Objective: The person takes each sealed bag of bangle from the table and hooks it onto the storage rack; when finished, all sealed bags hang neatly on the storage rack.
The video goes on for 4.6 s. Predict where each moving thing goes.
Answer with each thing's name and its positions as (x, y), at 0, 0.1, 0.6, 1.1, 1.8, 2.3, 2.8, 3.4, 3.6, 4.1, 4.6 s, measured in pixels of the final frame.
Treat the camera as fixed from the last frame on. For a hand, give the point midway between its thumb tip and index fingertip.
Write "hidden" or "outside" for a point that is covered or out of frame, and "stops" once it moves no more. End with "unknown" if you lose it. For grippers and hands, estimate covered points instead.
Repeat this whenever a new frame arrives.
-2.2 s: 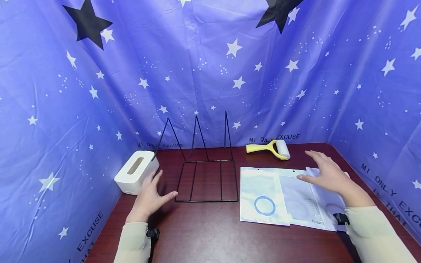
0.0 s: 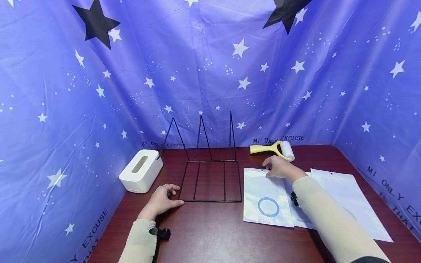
sealed bag with blue bangle: (266, 197) (266, 197) (264, 191) (266, 191) (268, 191) (272, 186) (278, 174) (282, 171) (283, 170) (278, 172) (266, 175)
right hand: (268, 173) (268, 174) (272, 169) (278, 167) (287, 166) (294, 160) (299, 156) (309, 151) (312, 150) (310, 150) (294, 153)

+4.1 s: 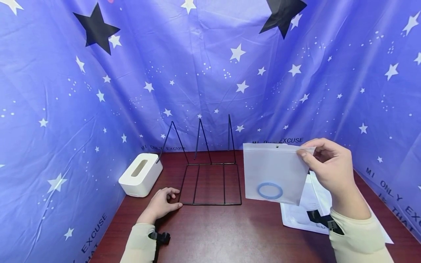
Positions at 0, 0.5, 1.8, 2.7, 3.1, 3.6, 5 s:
sealed bag with blue bangle: (276, 173) (264, 176) (224, 182) (214, 183) (206, 182) (197, 182) (178, 181)
left hand: (183, 200) (183, 198) (204, 199) (199, 201) (192, 198) (185, 199) (167, 196)
right hand: (307, 151) (292, 154) (248, 161) (237, 168) (231, 176) (223, 174) (200, 173)

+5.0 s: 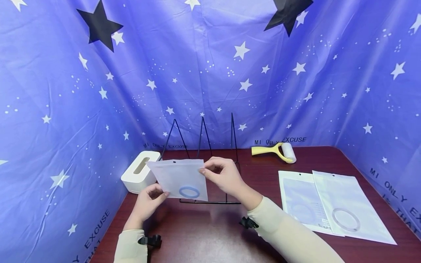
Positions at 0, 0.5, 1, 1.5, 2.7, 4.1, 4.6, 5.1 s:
sealed bag with blue bangle: (180, 180) (177, 179) (172, 179) (167, 180) (169, 171) (174, 158) (175, 154) (176, 150)
left hand: (170, 195) (165, 196) (161, 196) (156, 194) (157, 188) (161, 169) (161, 162) (162, 156)
right hand: (203, 171) (198, 170) (192, 170) (187, 169) (188, 160) (192, 146) (193, 141) (193, 137)

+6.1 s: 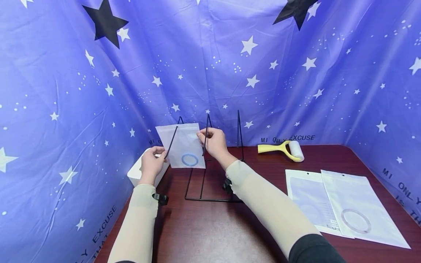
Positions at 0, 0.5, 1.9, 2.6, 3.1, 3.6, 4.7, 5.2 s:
left hand: (168, 151) (167, 151) (175, 173) (186, 185) (189, 190) (189, 192) (191, 196) (191, 196)
right hand: (200, 133) (200, 135) (238, 158) (276, 154) (315, 141) (325, 143) (315, 169) (311, 167)

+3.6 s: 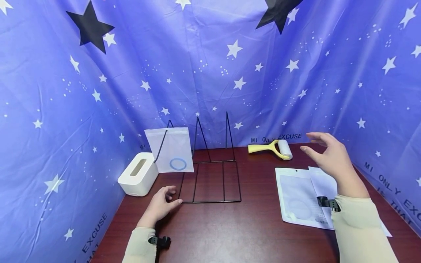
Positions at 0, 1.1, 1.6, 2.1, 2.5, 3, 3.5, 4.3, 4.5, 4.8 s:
sealed bag with pale translucent bangle: (301, 197) (301, 197) (301, 197) (301, 197) (302, 198) (301, 197) (295, 194) (288, 191) (288, 189) (289, 187)
right hand: (309, 141) (302, 166) (299, 165) (302, 169) (302, 172) (302, 174) (292, 167) (290, 160) (293, 159) (296, 159)

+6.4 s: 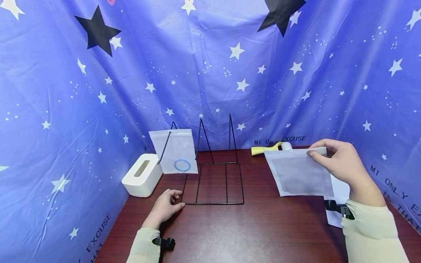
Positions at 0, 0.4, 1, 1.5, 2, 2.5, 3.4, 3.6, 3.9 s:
sealed bag with pale translucent bangle: (300, 172) (297, 170) (292, 168) (284, 170) (278, 169) (273, 168) (256, 174) (252, 174) (247, 174)
left hand: (185, 200) (185, 200) (185, 200) (185, 200) (185, 200) (185, 200) (184, 192) (188, 191) (196, 190)
right hand: (314, 152) (317, 149) (318, 146) (310, 147) (304, 147) (298, 147) (278, 151) (274, 151) (268, 151)

